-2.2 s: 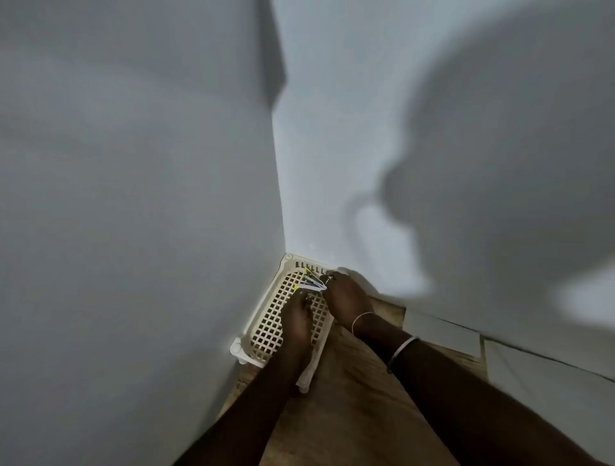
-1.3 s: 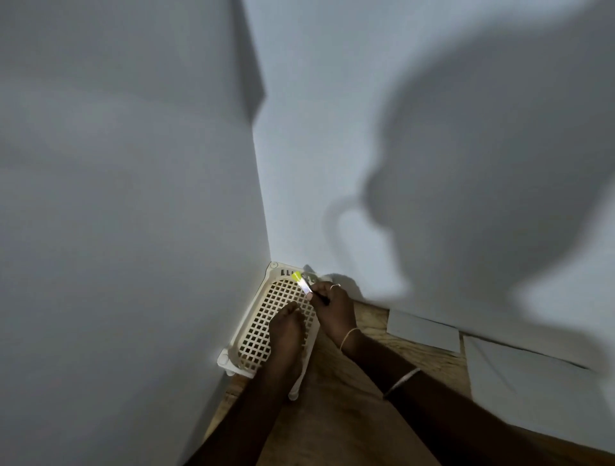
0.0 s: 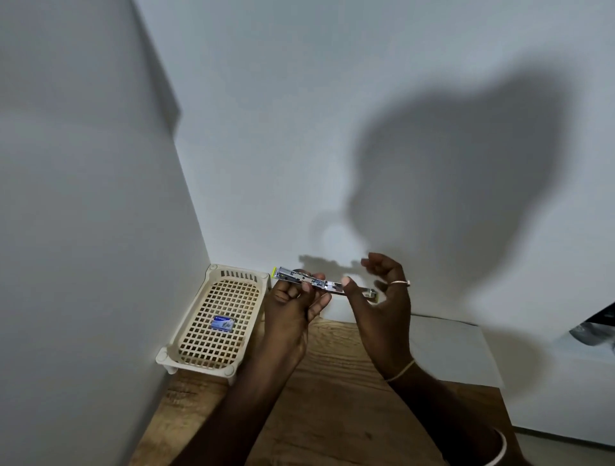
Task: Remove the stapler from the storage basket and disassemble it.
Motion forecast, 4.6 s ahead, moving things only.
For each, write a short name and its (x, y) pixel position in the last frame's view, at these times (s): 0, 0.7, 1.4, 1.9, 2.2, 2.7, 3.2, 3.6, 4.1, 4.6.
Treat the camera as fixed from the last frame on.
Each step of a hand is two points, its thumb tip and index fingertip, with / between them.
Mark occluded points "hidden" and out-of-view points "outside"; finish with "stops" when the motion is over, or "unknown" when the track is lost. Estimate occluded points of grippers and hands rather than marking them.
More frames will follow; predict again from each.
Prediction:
metal stapler with yellow tips: (323, 284) (290, 285) (325, 309) (329, 310) (320, 300) (322, 300) (345, 321) (343, 322) (359, 354) (355, 366)
left hand: (315, 289)/(313, 281) (317, 305)/(317, 302) (332, 317)/(337, 301) (338, 325)/(343, 308) (331, 311)/(333, 303) (336, 310)/(338, 300) (334, 310)/(341, 300) (333, 310)/(338, 299) (347, 348)/(354, 338) (345, 357)/(353, 352)
right hand: (348, 279)/(367, 258) (309, 289)/(303, 287) (325, 319)/(326, 312) (332, 318)/(340, 314) (342, 309)/(344, 310) (344, 305)/(348, 308) (336, 312)/(331, 298) (344, 310)/(333, 299) (352, 339)/(340, 329) (349, 344)/(342, 341)

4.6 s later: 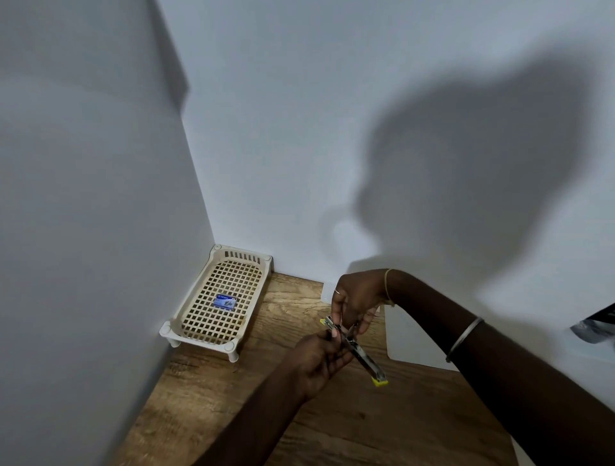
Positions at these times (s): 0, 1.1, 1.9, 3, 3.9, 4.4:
metal stapler with yellow tips: (352, 347) (351, 362) (347, 359) (328, 341) (327, 346) (327, 352)
left hand: (342, 338)/(351, 334) (341, 345)/(352, 346) (337, 343)/(345, 338) (321, 329)/(333, 325) (320, 336)/(328, 332) (322, 340)/(330, 337)
right hand: (347, 326)/(341, 323) (362, 343)/(344, 332) (345, 335)/(347, 333) (327, 335)/(330, 315) (316, 331)/(319, 320) (323, 332)/(323, 323)

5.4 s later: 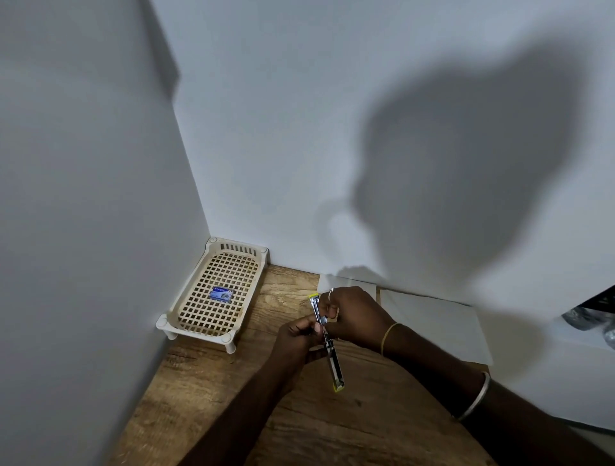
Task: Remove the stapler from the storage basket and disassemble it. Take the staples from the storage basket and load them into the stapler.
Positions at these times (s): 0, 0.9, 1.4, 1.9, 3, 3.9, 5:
metal stapler with yellow tips: (327, 340) (333, 344) (326, 353) (335, 391) (344, 371) (339, 374) (375, 384)
left hand: (323, 329)/(332, 324) (330, 339)/(336, 335) (321, 343)/(327, 335) (327, 378)/(334, 371) (329, 376)/(322, 367) (322, 383)/(320, 363) (212, 302)/(214, 289)
right hand: (315, 327)/(326, 322) (335, 327)/(335, 326) (354, 335)/(360, 332) (396, 429)/(399, 417) (360, 385)/(361, 374) (352, 390)/(356, 379) (233, 298)/(236, 293)

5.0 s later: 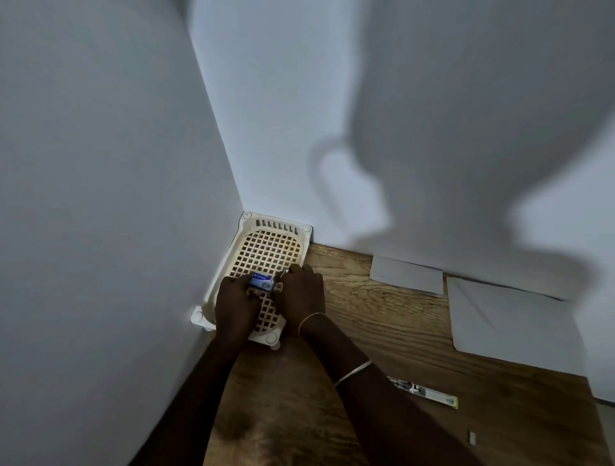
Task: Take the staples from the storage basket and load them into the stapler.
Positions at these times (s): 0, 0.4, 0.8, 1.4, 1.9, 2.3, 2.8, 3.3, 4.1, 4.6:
small blue staple box: (261, 282) (299, 295) (347, 334) (357, 362) (361, 364) (363, 363) (362, 369) (356, 377) (360, 415) (356, 418)
left hand: (251, 293)/(253, 276) (295, 306)/(286, 292) (340, 345)/(333, 329) (351, 370)/(352, 353) (361, 372)/(352, 358) (363, 369)/(355, 355) (365, 377)/(355, 365) (354, 386)/(339, 366) (373, 425)/(354, 424) (374, 427)/(342, 414)
right hand: (275, 288)/(277, 281) (311, 311)/(313, 295) (361, 349)/(364, 332) (374, 371)/(374, 354) (378, 379)/(381, 370) (386, 372)/(383, 365) (371, 385)/(380, 380) (371, 387)/(377, 387) (374, 390)/(381, 397) (375, 391)/(379, 394)

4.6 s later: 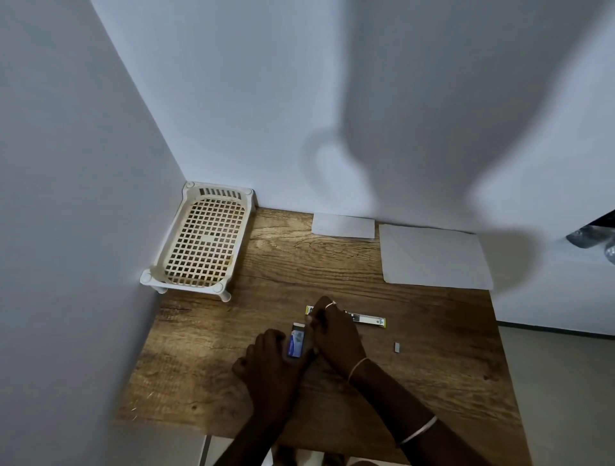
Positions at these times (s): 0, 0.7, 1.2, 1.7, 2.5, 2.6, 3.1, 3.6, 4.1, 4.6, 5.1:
metal stapler with yellow tips: (349, 317) (349, 317) (349, 317) (322, 308) (322, 306) (324, 306) (325, 307) (324, 305) (325, 305) (333, 284) (362, 255)
left hand: (311, 346)/(286, 342) (326, 296)/(328, 298) (325, 297)/(318, 288) (304, 293)/(306, 287) (303, 299)/(305, 291) (304, 301)/(306, 292) (308, 314)/(311, 299) (306, 315)/(309, 299) (309, 319)/(309, 297) (322, 289)/(324, 283) (331, 255)/(338, 248)
right hand: (312, 318)/(314, 319) (330, 302)/(325, 288) (331, 306)/(326, 292) (328, 308)/(323, 294) (327, 311)/(324, 295) (329, 313)/(326, 295) (337, 313)/(335, 305) (332, 321)/(325, 306) (338, 318)/(335, 311) (341, 296)/(336, 285) (359, 261)/(350, 243)

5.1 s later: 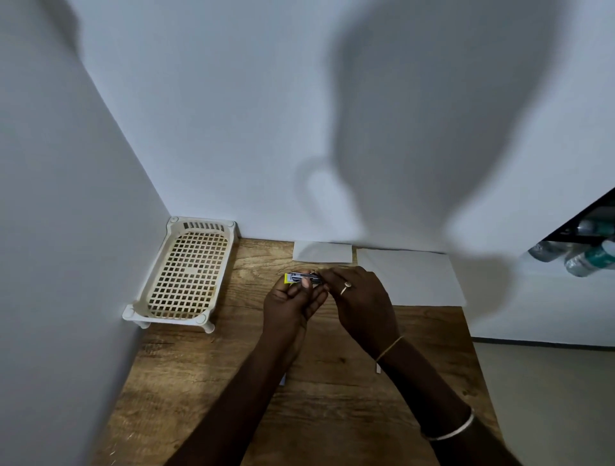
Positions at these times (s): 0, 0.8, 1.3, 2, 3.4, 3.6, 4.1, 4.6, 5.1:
metal stapler with yellow tips: (307, 280) (325, 266) (320, 275) (333, 303) (340, 351) stops
left hand: (307, 281)/(313, 274) (302, 269)/(304, 264) (315, 281)/(324, 272) (333, 300)/(338, 292) (337, 366)/(333, 332) (338, 365)/(333, 329) (337, 366)/(334, 327) (339, 332)/(331, 310) (317, 282)/(313, 259)
right hand: (333, 285)/(324, 269) (371, 258)/(372, 243) (334, 284)/(331, 269) (339, 315)/(336, 291) (342, 358)/(340, 334) (343, 359)/(340, 331) (343, 358)/(339, 329) (344, 341)/(343, 312) (323, 278)/(329, 256)

